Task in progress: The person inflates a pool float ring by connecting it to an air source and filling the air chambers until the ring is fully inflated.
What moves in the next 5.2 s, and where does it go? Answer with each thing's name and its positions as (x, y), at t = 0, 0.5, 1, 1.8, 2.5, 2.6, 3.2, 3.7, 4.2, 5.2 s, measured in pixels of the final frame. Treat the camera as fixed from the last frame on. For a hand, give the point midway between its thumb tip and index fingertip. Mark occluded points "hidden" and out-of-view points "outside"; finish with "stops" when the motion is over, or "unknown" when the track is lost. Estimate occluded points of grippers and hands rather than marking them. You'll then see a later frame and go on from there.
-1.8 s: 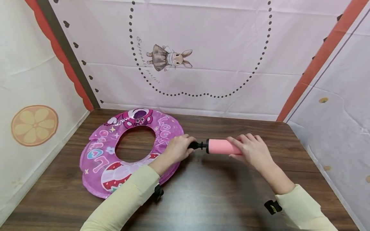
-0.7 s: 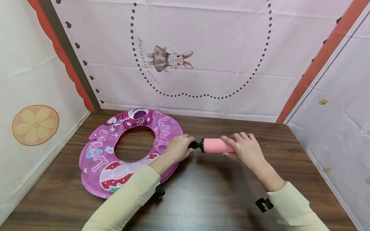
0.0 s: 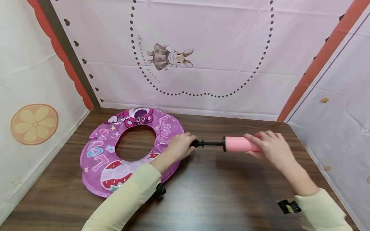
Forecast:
pink hand air pump with black nozzle: (235, 144) (218, 142) (247, 145) (219, 144) (232, 145) (226, 144) (226, 144) (236, 145) (220, 144) (222, 142)
right hand: (243, 144) (221, 143) (260, 146) (222, 145) (238, 145) (231, 145) (230, 146) (243, 144) (222, 145) (224, 143)

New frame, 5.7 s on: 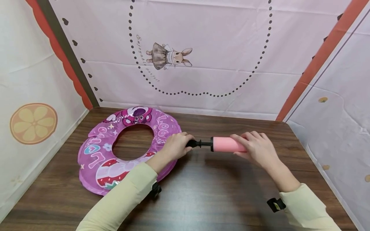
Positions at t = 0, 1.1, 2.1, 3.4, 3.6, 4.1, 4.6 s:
pink hand air pump with black nozzle: (226, 144) (219, 142) (223, 143) (223, 144) (220, 145) (239, 144) (227, 144)
right hand: (230, 145) (222, 143) (226, 143) (226, 145) (222, 145) (249, 144) (233, 145)

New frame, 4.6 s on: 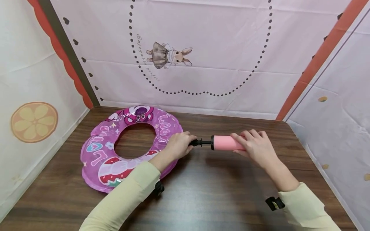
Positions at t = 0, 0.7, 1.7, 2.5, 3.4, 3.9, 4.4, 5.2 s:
pink hand air pump with black nozzle: (226, 142) (233, 143) (220, 142) (231, 141) (241, 142) (227, 143) (223, 143) (228, 143)
right hand: (232, 144) (241, 143) (223, 143) (237, 141) (252, 143) (232, 144) (227, 145) (233, 144)

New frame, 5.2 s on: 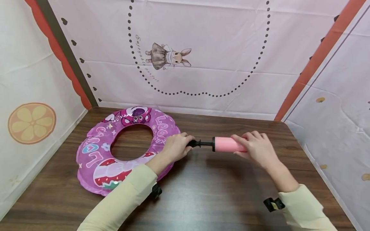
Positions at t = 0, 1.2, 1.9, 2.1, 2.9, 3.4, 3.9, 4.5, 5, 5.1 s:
pink hand air pump with black nozzle: (227, 144) (242, 141) (218, 143) (223, 143) (227, 141) (220, 143) (243, 143) (223, 141) (218, 141) (218, 142)
right hand: (232, 145) (251, 142) (221, 144) (227, 145) (231, 142) (223, 145) (254, 144) (225, 142) (220, 142) (220, 142)

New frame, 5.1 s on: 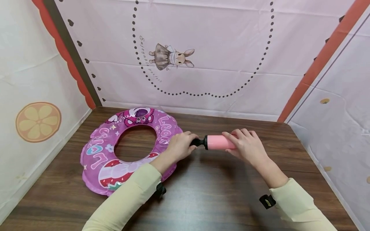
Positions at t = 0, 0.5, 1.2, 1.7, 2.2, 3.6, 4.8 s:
purple cartoon swim ring: (132, 151) (132, 152) (133, 152) (133, 152) (133, 151) (136, 154) (143, 154)
pink hand air pump with black nozzle: (221, 142) (221, 145) (221, 145) (221, 144) (221, 144) (226, 139) (234, 140)
left hand: (195, 143) (195, 144) (194, 144) (193, 144) (179, 139) (175, 143) (183, 145)
right hand: (223, 143) (205, 140) (198, 145) (199, 145) (197, 144) (200, 139) (209, 141)

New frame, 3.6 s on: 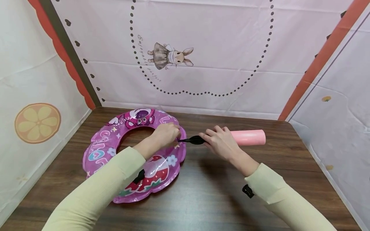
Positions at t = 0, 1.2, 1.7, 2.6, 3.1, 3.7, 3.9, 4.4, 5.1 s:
purple cartoon swim ring: (135, 154) (142, 154) (138, 155) (145, 155) (148, 154) (148, 155) (147, 155) (148, 154) (151, 155)
pink hand air pump with black nozzle: (225, 139) (234, 140) (255, 140) (261, 145) (260, 147) stops
left hand: (174, 143) (182, 145) (178, 145) (185, 140) (187, 139) (187, 140) (187, 140) (187, 139) (191, 140)
right hand: (200, 139) (209, 141) (226, 137) (240, 131) (239, 134) (237, 133) (234, 131) (209, 137) (195, 140)

